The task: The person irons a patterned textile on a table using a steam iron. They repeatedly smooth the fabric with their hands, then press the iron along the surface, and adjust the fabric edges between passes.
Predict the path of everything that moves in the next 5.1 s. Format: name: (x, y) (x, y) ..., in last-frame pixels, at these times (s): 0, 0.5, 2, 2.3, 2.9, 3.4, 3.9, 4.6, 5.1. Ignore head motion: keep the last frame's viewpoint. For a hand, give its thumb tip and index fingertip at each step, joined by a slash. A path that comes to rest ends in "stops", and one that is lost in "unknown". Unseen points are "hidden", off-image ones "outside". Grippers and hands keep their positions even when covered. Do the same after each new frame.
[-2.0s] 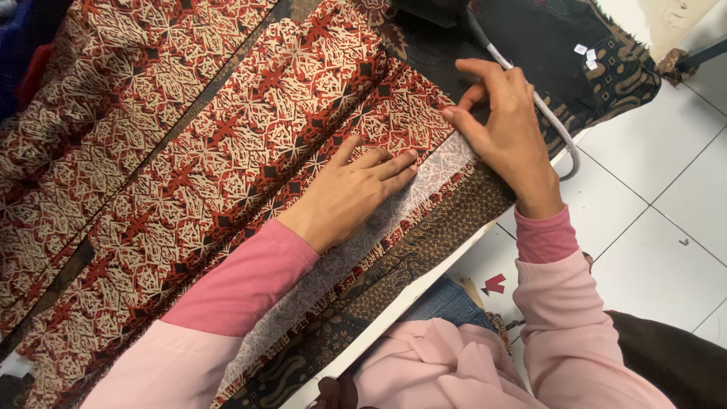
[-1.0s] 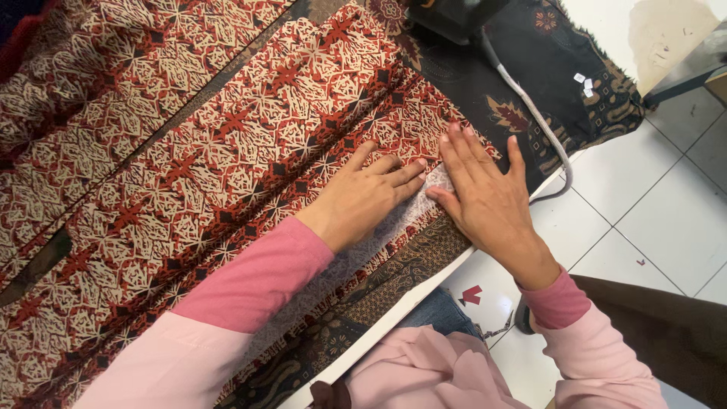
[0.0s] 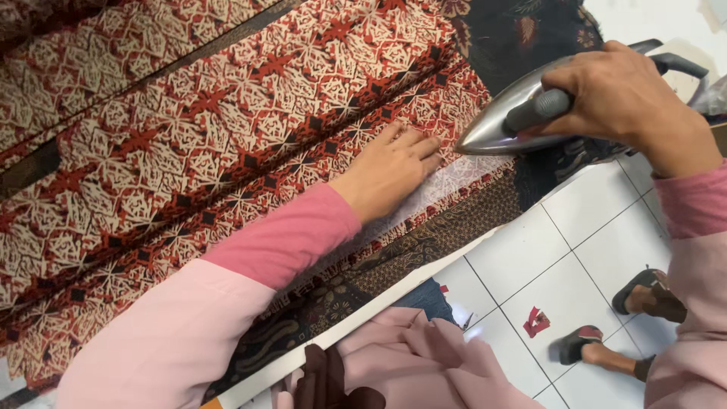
steam iron with grey handle: (545, 108) (428, 126) (427, 131) (392, 158) (373, 171) (370, 176) (324, 214) (304, 233) (307, 228)
red and cream batik fabric with white edge strip: (233, 182) (233, 182) (245, 192) (247, 194) (242, 202) (244, 201) (250, 192) (234, 199) (240, 192)
left hand: (407, 173)/(438, 152) (354, 198)/(332, 150) (345, 235)/(316, 180) (344, 234)/(311, 177) (280, 270)/(256, 227) (284, 272)/(248, 225) (284, 263)/(241, 217) (224, 314)/(191, 275) (228, 308)/(184, 269)
right hand: (528, 137)/(542, 96) (446, 155)/(442, 123) (455, 158)/(456, 120) (421, 179)/(422, 142) (411, 177)/(408, 152) (409, 184)/(413, 152) (369, 221)/(368, 189) (352, 229)/(363, 192) (357, 221)/(360, 187)

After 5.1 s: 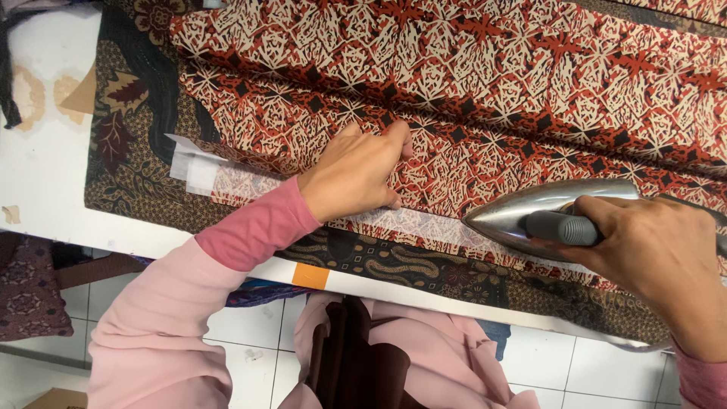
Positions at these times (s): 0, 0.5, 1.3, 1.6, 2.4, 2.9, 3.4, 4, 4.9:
steam iron with grey handle: (559, 223) (536, 219) (480, 210) (481, 209) (461, 208) (392, 198) (385, 197) (374, 198) (389, 198)
red and cream batik fabric with white edge strip: (443, 125) (443, 122) (458, 123) (457, 118) (463, 105) (460, 117) (467, 128) (467, 128) (522, 174)
left hand: (397, 208)/(404, 148) (391, 207)/(394, 146) (325, 198)/(338, 144) (328, 197)/(336, 140) (325, 191)/(334, 133) (252, 183)/(258, 129) (258, 180)/(254, 127) (262, 183)/(257, 127) (251, 126)/(242, 103)
right hand: (554, 247)/(588, 226) (522, 241)/(566, 224) (464, 229)/(510, 206) (464, 228)/(512, 207) (448, 224)/(492, 201) (383, 212)/(423, 187) (381, 217)/(423, 185) (368, 216)/(413, 186) (314, 185)/(328, 183)

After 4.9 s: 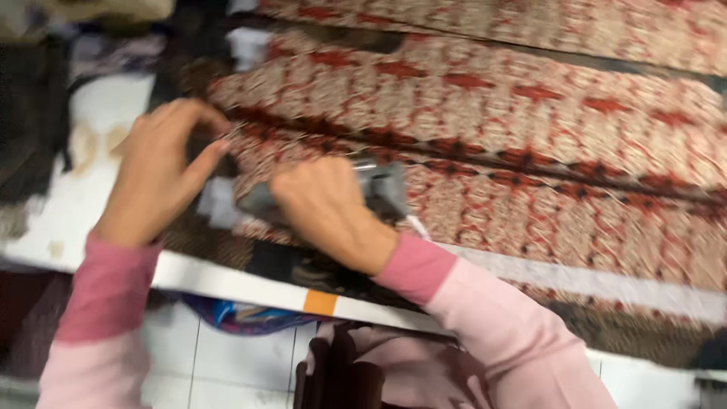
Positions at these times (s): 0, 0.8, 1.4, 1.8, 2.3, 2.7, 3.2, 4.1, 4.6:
steam iron with grey handle: (329, 193) outside outside stops
red and cream batik fabric with white edge strip: (466, 165) (466, 165) (470, 161) (470, 159) (531, 154) (524, 160) (518, 158) (519, 160) (536, 158)
left hand: (223, 150)/(215, 132) (234, 217)/(231, 203) (244, 66)/(235, 61) (281, 50)/(276, 38) (458, 261)/(485, 240) (467, 258)/(458, 244) (465, 241)/(458, 228) (576, 258)/(586, 206) (622, 258)/(640, 214)
right hand: (279, 196)/(291, 193) outside (725, 159)/(717, 149) (710, 127)/(721, 112) (642, 292)/(642, 265) (619, 306)/(635, 260) (612, 296)/(631, 261) (695, 267)/outside (702, 268)/outside

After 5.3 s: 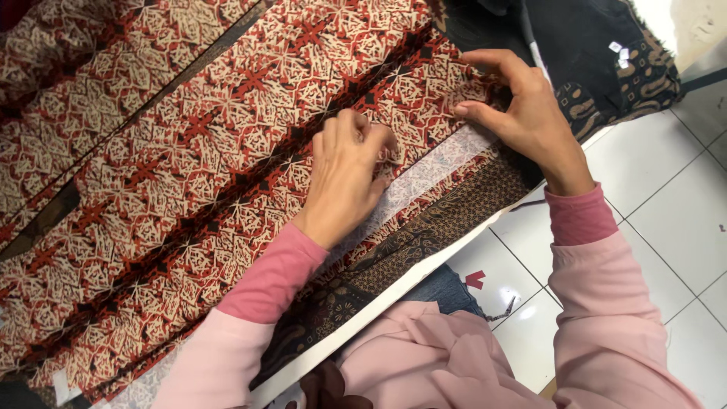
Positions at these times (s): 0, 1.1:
red and cream batik fabric with white edge strip: (222, 199) (243, 186)
left hand: (381, 180)/(387, 144) (387, 165)/(438, 138)
right hand: (453, 111)/(466, 60) (493, 73)/(493, 36)

